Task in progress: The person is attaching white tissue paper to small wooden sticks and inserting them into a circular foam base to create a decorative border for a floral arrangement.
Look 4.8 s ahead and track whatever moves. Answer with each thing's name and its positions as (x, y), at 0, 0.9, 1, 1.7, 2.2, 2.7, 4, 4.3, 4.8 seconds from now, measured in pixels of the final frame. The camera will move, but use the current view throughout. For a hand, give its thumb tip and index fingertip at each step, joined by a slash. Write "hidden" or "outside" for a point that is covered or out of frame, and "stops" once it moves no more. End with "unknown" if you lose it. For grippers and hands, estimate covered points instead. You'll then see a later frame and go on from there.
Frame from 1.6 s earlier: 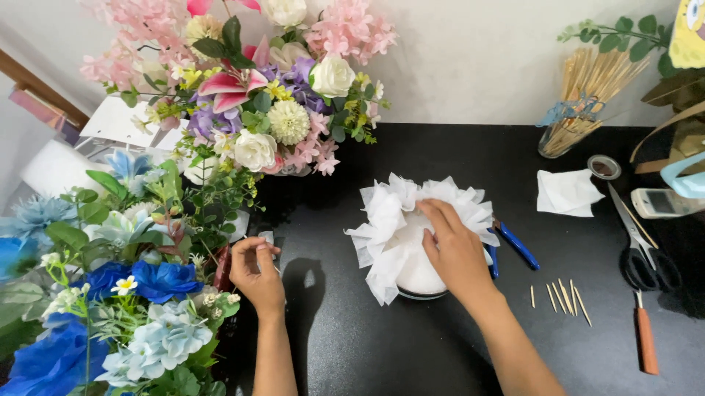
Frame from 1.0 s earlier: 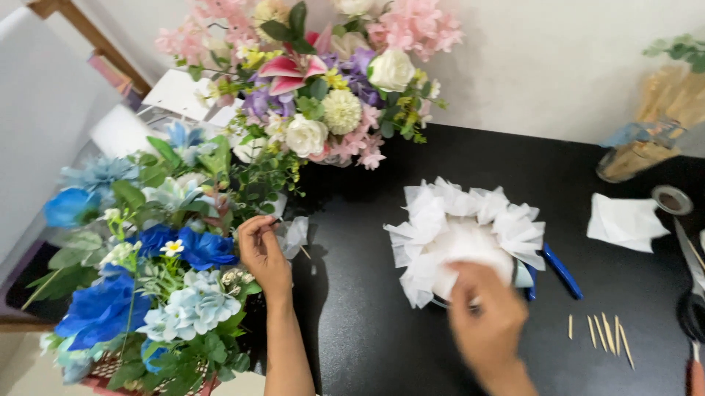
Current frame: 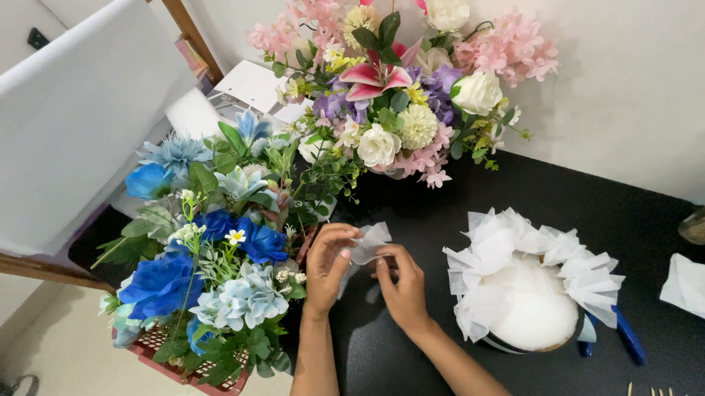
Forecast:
white tissue flower on wooden stick: (369, 242) (569, 296) (584, 302) (632, 336) (630, 330) (658, 348) outside outside outside
blue-handled cutting pliers: (617, 332) (617, 332) (617, 332) (617, 332) (617, 332) (617, 332) (636, 316) outside (635, 389)
left hand: (346, 249)/(355, 235) (522, 310)/(510, 283) (534, 313)/(519, 289) (558, 336)/(551, 319) (565, 347)/(574, 339) (559, 352)/(564, 333) (623, 346)/(650, 296) (620, 355)/(649, 301) (623, 369)/(658, 323)
right hand: (379, 260)/(374, 254) (550, 309)/(540, 303) (565, 312)/(555, 308) (555, 332)/(621, 258) (580, 290)/(593, 264) (533, 354)/(586, 259) (604, 330)/(645, 314) outside/(696, 333) (602, 384)/(594, 361)

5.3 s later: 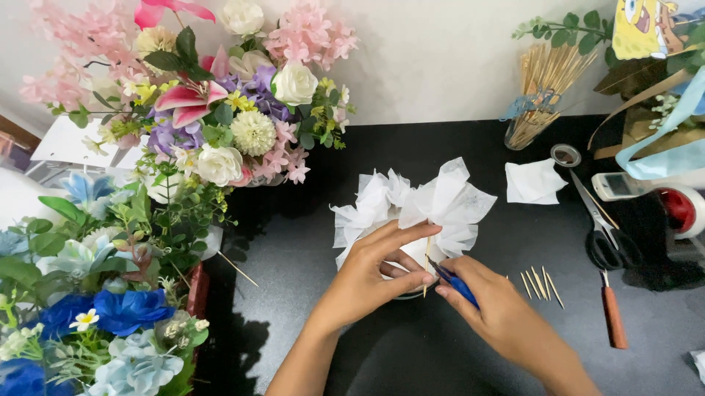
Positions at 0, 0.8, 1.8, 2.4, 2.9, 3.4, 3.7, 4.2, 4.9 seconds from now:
white tissue flower on wooden stick: (446, 201) (433, 192) (417, 193) (406, 191) (410, 192) (428, 201) (416, 198) (430, 210) (441, 268)
blue-handled cutting pliers: (454, 283) (449, 270) (443, 262) (483, 225) (495, 238) stops
short cut piece of wooden stick: hidden hidden hidden (407, 271) (407, 271) (424, 271) (484, 256) (537, 296) hidden
left hand: (432, 280)/(439, 231) (427, 270)/(429, 220) (424, 263)/(425, 217) (412, 267)/(411, 212) (412, 265)/(411, 213) (429, 273)/(433, 229) (415, 245)/(421, 227) (420, 247)/(425, 237) (378, 227)/(381, 211)
right hand: (438, 289)/(436, 278) (433, 275)/(440, 276) (428, 266)/(448, 267) (471, 243)/(485, 219) (501, 220)/(503, 208) (418, 282)/(424, 266) (475, 278)/(483, 256) (533, 271)/(536, 272) (441, 293)/(438, 287)

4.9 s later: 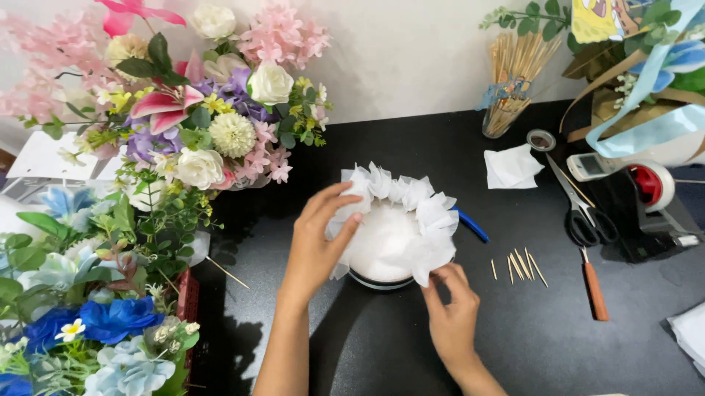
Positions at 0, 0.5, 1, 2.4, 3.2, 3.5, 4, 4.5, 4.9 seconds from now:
round foam base with white tissue border: (386, 236) (393, 246) stops
white tissue flower on wooden stick: (424, 253) (462, 230) (438, 216) (423, 211) stops
left hand: (359, 215)/(361, 200) (343, 206)/(342, 183) (362, 217)/(365, 198) (364, 217)/(363, 202) (359, 216)/(357, 202) (361, 215)/(361, 202) (367, 212)/(366, 197) (366, 216)/(365, 201) (359, 216)/(359, 202)
right hand: (426, 277)/(423, 272) (436, 238)/(430, 234) (422, 224)/(431, 209) (411, 219)/(417, 211) (400, 218)/(409, 205) (400, 221)/(409, 209) (402, 216)/(415, 210) (404, 226)/(428, 193) (435, 226)/(437, 198)

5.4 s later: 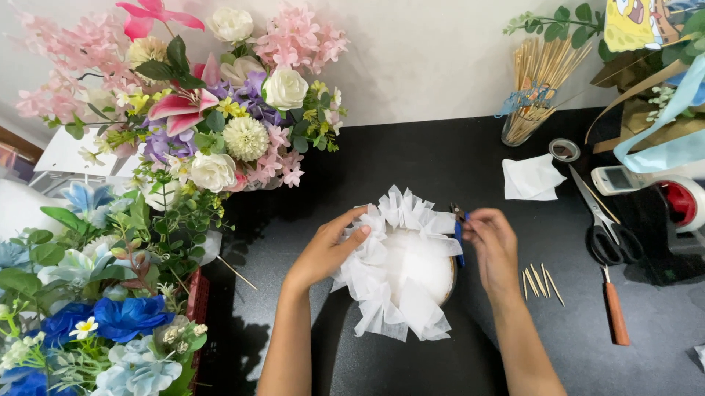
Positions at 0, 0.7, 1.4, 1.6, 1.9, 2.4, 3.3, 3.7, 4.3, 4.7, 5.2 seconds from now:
white tissue flower on wooden stick: (437, 229) (431, 211) (438, 224) stops
white tissue flower on wooden stick: (210, 246) (210, 246) (210, 246) (210, 246) (210, 246) (210, 246) (263, 260) (389, 214) (409, 197) (414, 186) (411, 189)
blue-handled cutting pliers: (462, 231) (462, 231) (462, 231) (462, 231) (462, 231) (462, 231) (462, 231) (462, 231) (462, 231) (467, 226) (508, 252)
left hand: (370, 227)/(372, 208) (371, 230)/(372, 210) (363, 229)/(367, 210) (345, 223)/(355, 204) (269, 220)/(276, 192) outside (69, 348)/(87, 344) (351, 289)/(368, 292) (411, 270)/(417, 259) (410, 262)/(415, 243) (413, 271)/(416, 242)
right hand: (474, 222)/(471, 215) (440, 232)/(415, 216) (466, 215)/(461, 188) (477, 239)/(468, 224) (453, 262)/(454, 243) (273, 346)/(262, 345) (279, 322)/(272, 320) (391, 306)/(389, 286) (425, 280)/(430, 266) (458, 253)/(484, 222) (501, 273)/(481, 243)

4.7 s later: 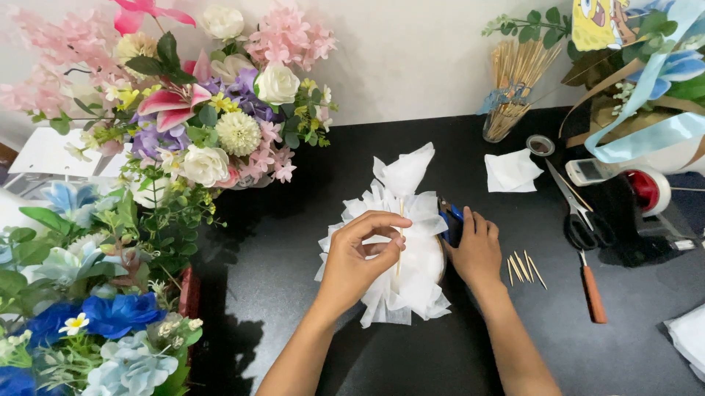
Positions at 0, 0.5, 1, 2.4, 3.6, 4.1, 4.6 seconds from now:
white tissue flower on wooden stick: (403, 173) (401, 176) (411, 181) (410, 182) (393, 180) (387, 177) (405, 198)
blue-handled cutting pliers: (453, 216) (492, 233) (439, 266) (429, 258) (474, 229) stops
short cut piece of wooden stick: hidden hidden hidden hidden (402, 266) (442, 244) hidden
left hand: (402, 242)/(406, 224) (406, 250)/(407, 222) (409, 254)/(414, 224) (409, 250)/(415, 221) (408, 252)/(412, 219) (404, 241)/(409, 220) (402, 240)/(391, 240)
right hand: (445, 242)/(468, 211) (486, 252)/(466, 227) (423, 270)/(416, 261) (414, 264)/(430, 266) (477, 218)/(469, 209) (437, 257)/(444, 230) (501, 256)/(501, 247)

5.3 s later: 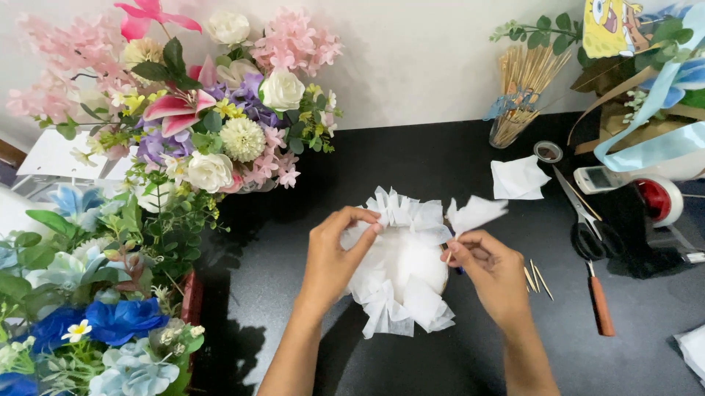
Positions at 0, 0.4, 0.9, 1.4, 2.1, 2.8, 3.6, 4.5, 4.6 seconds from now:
white tissue flower on wooden stick: (473, 215) (455, 212) (445, 207) (453, 209) (448, 208) (441, 219) (436, 227) (445, 235) (447, 234)
left hand: (380, 227)/(376, 223) (376, 231)/(381, 222) (379, 241)/(403, 248) (379, 239)/(404, 217) (377, 231)/(401, 214) (378, 231)/(402, 214) (379, 232)/(405, 213) (318, 246)/(343, 223) (306, 249)/(324, 220)
right hand: (452, 246)/(447, 248) (435, 236)/(438, 235) (421, 225)/(423, 223) (435, 229)/(435, 225) (434, 226)/(437, 225) (423, 239)/(435, 243) (421, 242)/(426, 234) (432, 244)/(439, 244) (427, 247)/(442, 237)

